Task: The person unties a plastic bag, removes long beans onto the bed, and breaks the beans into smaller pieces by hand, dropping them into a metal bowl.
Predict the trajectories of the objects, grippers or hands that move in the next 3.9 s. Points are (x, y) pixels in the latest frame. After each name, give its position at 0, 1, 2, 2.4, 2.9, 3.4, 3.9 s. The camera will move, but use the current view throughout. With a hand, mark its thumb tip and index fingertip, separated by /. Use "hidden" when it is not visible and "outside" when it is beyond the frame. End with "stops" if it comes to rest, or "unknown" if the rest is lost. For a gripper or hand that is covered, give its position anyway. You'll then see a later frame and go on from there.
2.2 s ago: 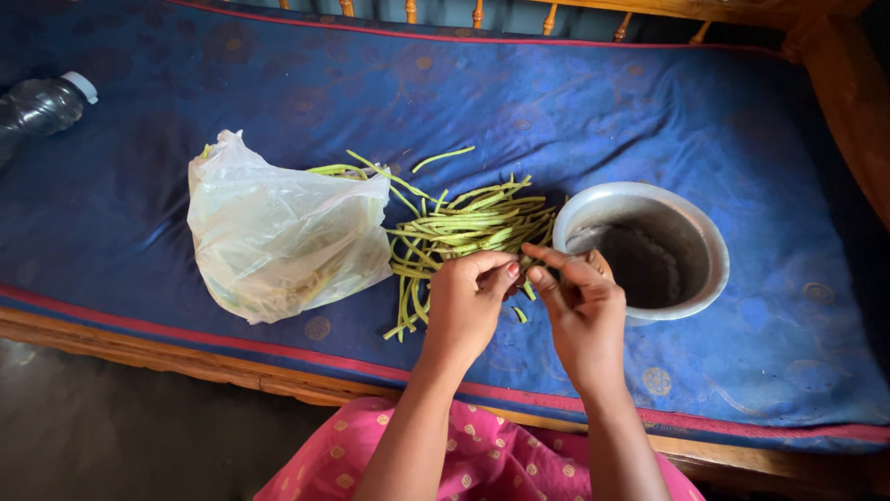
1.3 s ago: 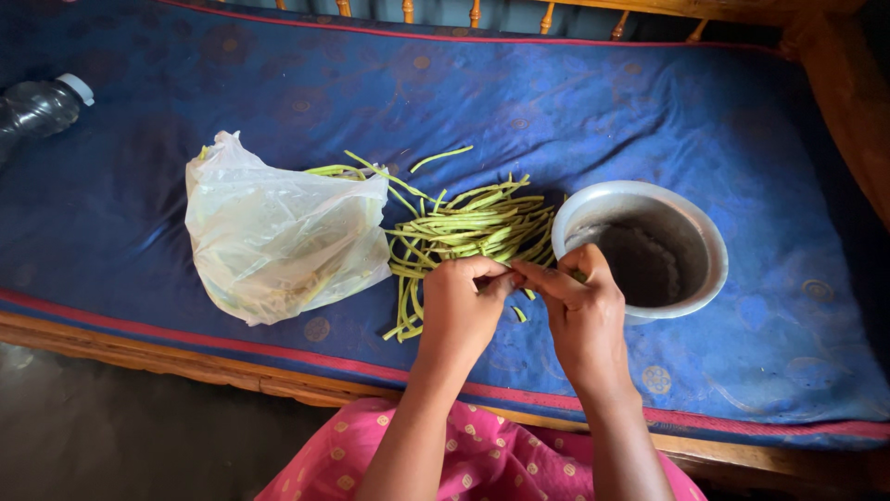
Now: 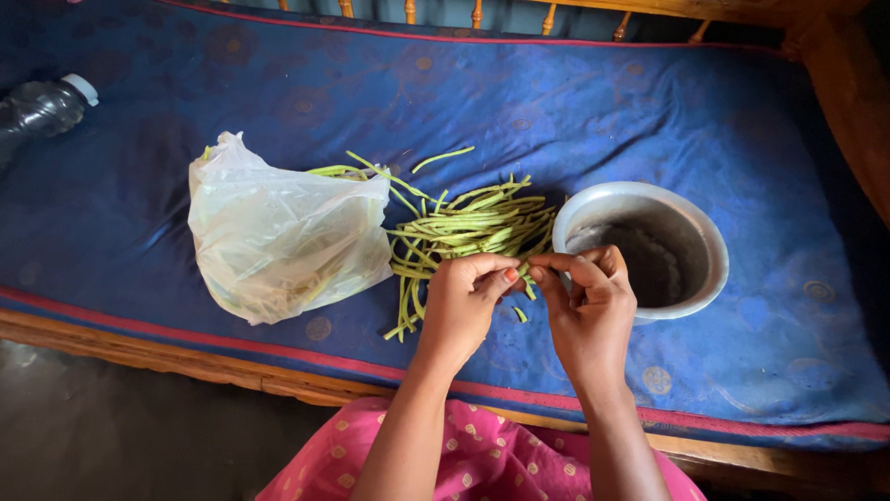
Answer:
long green bean: (523, 269) (501, 254) (524, 274) (520, 268) (519, 271) (486, 326) (503, 275)
left hand: (517, 269)/(521, 264) (497, 257)/(499, 250) (524, 275)/(526, 273) (515, 266)/(525, 267) (513, 267)/(520, 266) (493, 244)/(502, 242) (502, 270)/(503, 238)
right hand: (534, 271)/(539, 254) (532, 285)/(544, 284) (532, 275)/(532, 258) (563, 259)/(551, 252) (531, 269)/(538, 264) (549, 287)/(552, 279) (532, 279)/(530, 249)

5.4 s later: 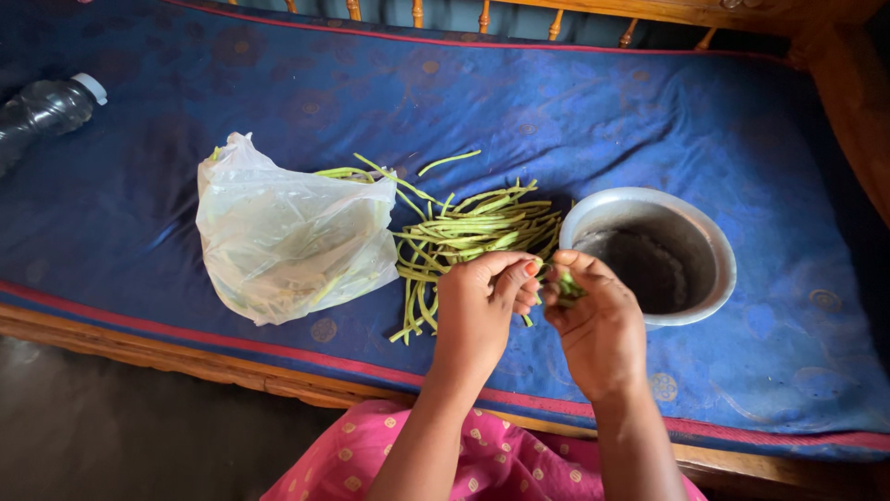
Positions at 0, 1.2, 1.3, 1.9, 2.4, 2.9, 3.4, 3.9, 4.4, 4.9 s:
long green bean: (537, 264) (531, 278) (512, 315) (484, 273) (531, 277) (500, 255) (519, 273) (535, 279) (539, 277) (533, 272)
handful of snapped bean pieces: (567, 285) hidden hidden hidden hidden hidden (589, 278) (606, 281) (587, 284) (569, 287)
left hand: (531, 261)/(537, 260) (530, 270)/(528, 271) (532, 273)/(529, 279) (489, 249)/(493, 248) (527, 270)/(530, 267) (497, 257)/(503, 249) (521, 283)/(515, 248) (531, 282)/(530, 275) (535, 280)/(533, 274) (527, 266)/(535, 271)
right hand: (584, 268)/(563, 261) (542, 278)/(551, 271) (541, 283)/(552, 276) (533, 284)/(543, 267) (535, 279)/(546, 275) (549, 283)/(558, 270) (540, 283)/(534, 258) (555, 282)/(546, 265) (540, 284)/(543, 267) (590, 265)/(572, 259)

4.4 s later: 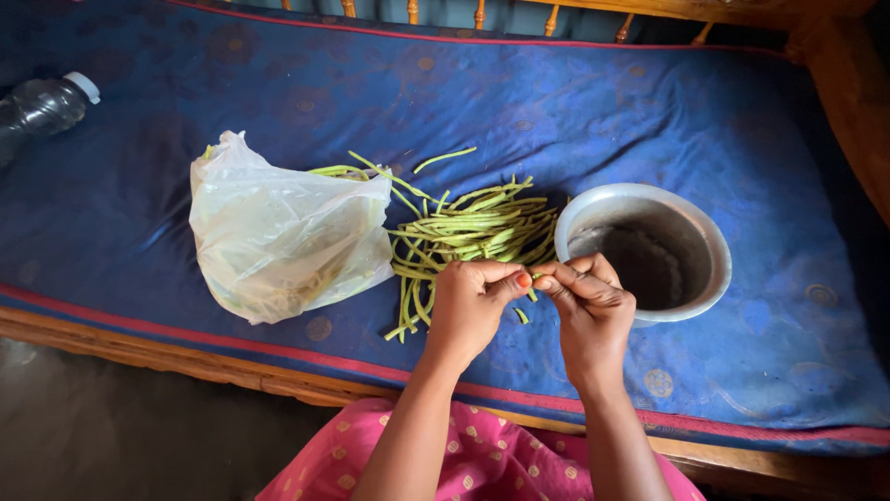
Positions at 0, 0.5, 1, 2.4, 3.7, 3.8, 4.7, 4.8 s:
long green bean: (533, 276) (527, 271) (527, 273) (533, 276) (536, 279) (537, 281) (507, 270) (506, 267)
left hand: (529, 278)/(526, 272) (521, 264)/(528, 269) (520, 264)/(525, 269) (531, 273)/(532, 267) (534, 273)/(540, 271) (533, 279)/(541, 276) (506, 276)/(503, 245) (510, 278)/(506, 244)
right hand: (533, 283)/(537, 266) (583, 262)/(565, 257) (534, 274)/(540, 270) (539, 280)/(549, 271) (548, 278)/(554, 272) (548, 279)/(555, 275) (525, 287)/(525, 255) (529, 285)/(521, 261)

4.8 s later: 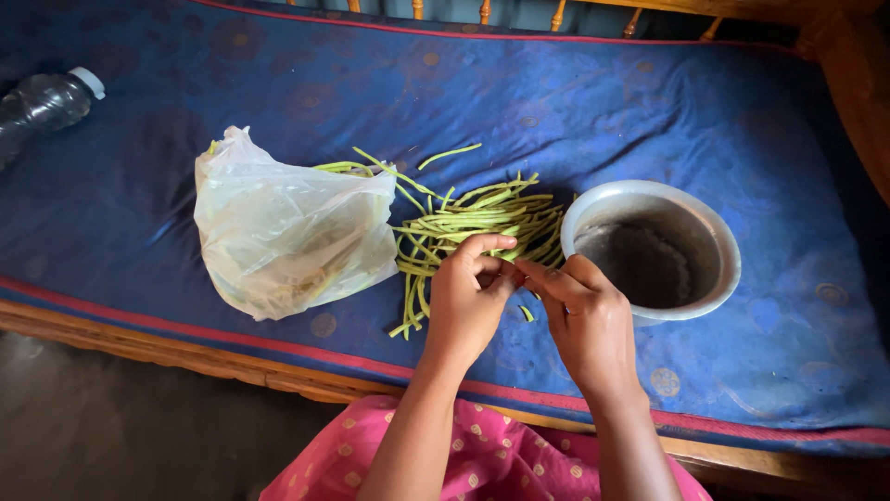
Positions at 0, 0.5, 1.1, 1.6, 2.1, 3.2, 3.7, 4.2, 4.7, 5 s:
long green bean: (512, 264) (531, 274) (534, 272) (511, 299) (520, 273) (528, 275) (531, 272) (544, 271) (545, 266) (543, 262)
handful of snapped bean pieces: hidden hidden hidden (553, 293) (565, 286) hidden hidden hidden hidden (573, 302)
left hand: (515, 275)/(512, 242) (533, 279)/(528, 274) (530, 272)/(536, 271) (520, 273)/(525, 268) (522, 274)/(520, 266) (523, 269)/(523, 270) (530, 280)/(527, 273) (543, 275)/(536, 261) (542, 269)/(542, 256) (535, 263)/(533, 255)
right hand: (535, 283)/(527, 258) (552, 278)/(541, 263) (552, 267)/(542, 267) (569, 267)/(555, 270) (533, 273)/(532, 270) (531, 285)/(532, 253) (548, 278)/(545, 263) (562, 276)/(555, 264) (582, 259)/(572, 258) (570, 267)/(561, 259)

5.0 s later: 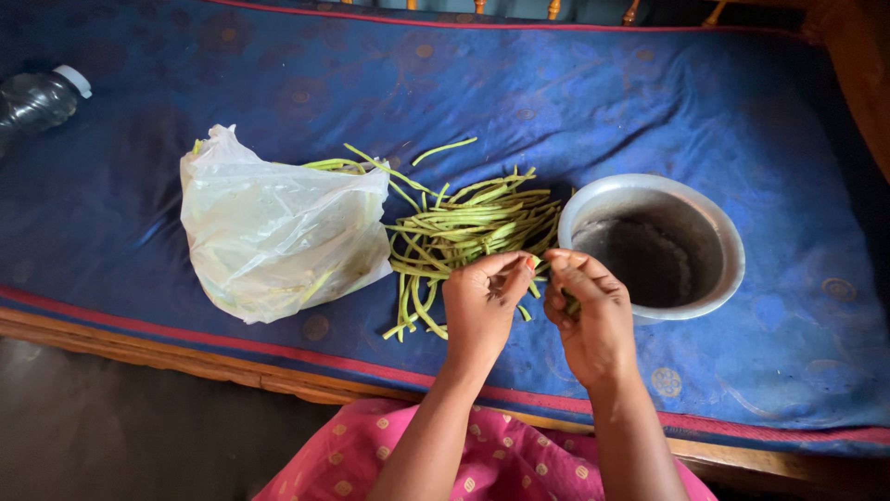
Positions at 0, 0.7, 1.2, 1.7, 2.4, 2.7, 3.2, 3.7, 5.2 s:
long green bean: (538, 262) (515, 256) (534, 270) (504, 252) (523, 276) (530, 271) (545, 269) (535, 276) (524, 274)
handful of snapped bean pieces: (570, 302) (573, 289) hidden hidden hidden hidden hidden hidden (584, 278)
left hand: (530, 262)/(528, 254) (511, 256)/(512, 248) (526, 264)/(530, 269) (502, 259)/(500, 246) (515, 278)/(520, 269) (527, 270)/(522, 260) (537, 271)/(540, 264) (529, 276)/(535, 271) (519, 274)/(522, 269)
right hand: (566, 266)/(557, 258) (537, 268)/(539, 263) (542, 273)/(546, 277) (557, 294)/(546, 258) (542, 282)/(533, 273) (546, 274)/(542, 262) (556, 266)/(552, 269) (573, 261)/(565, 265) (550, 281)/(539, 263)

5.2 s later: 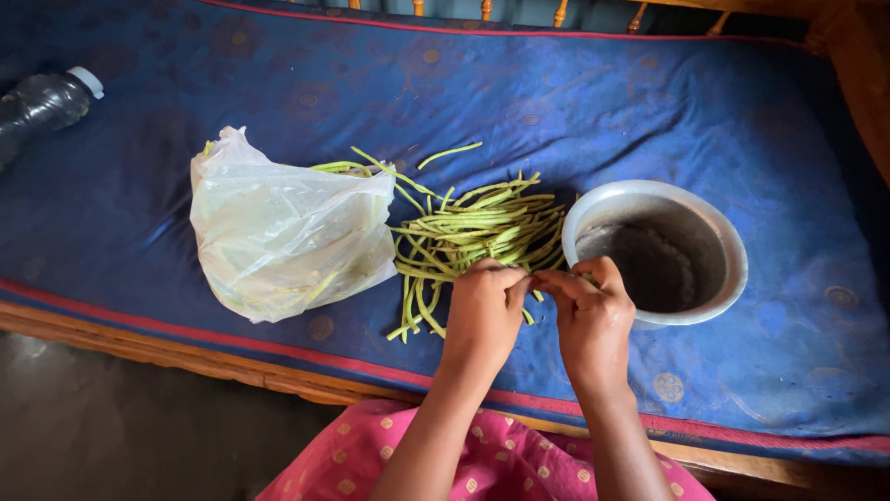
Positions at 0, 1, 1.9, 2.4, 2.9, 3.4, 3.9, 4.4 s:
long green bean: (530, 277) (543, 273) (506, 280) (515, 338) stops
handful of snapped bean pieces: (590, 281) hidden (573, 305) (576, 296) (640, 281) (589, 261) stops
long green bean: hidden hidden hidden hidden hidden hidden (504, 253) (477, 225)
left hand: (524, 277)/(528, 272) (538, 275)/(541, 266) (501, 275)/(489, 245) (507, 286)/(502, 267) (491, 281)/(479, 280) (503, 298)/(506, 289) (505, 258)/(508, 251) (446, 231)/(449, 228)
right hand: (555, 284)/(545, 267) (556, 278)/(547, 272) (563, 274)/(551, 270) (605, 257)/(554, 263) (701, 263)/(695, 230) (675, 265)/(662, 258) (559, 284)/(587, 232) (551, 276)/(563, 253)

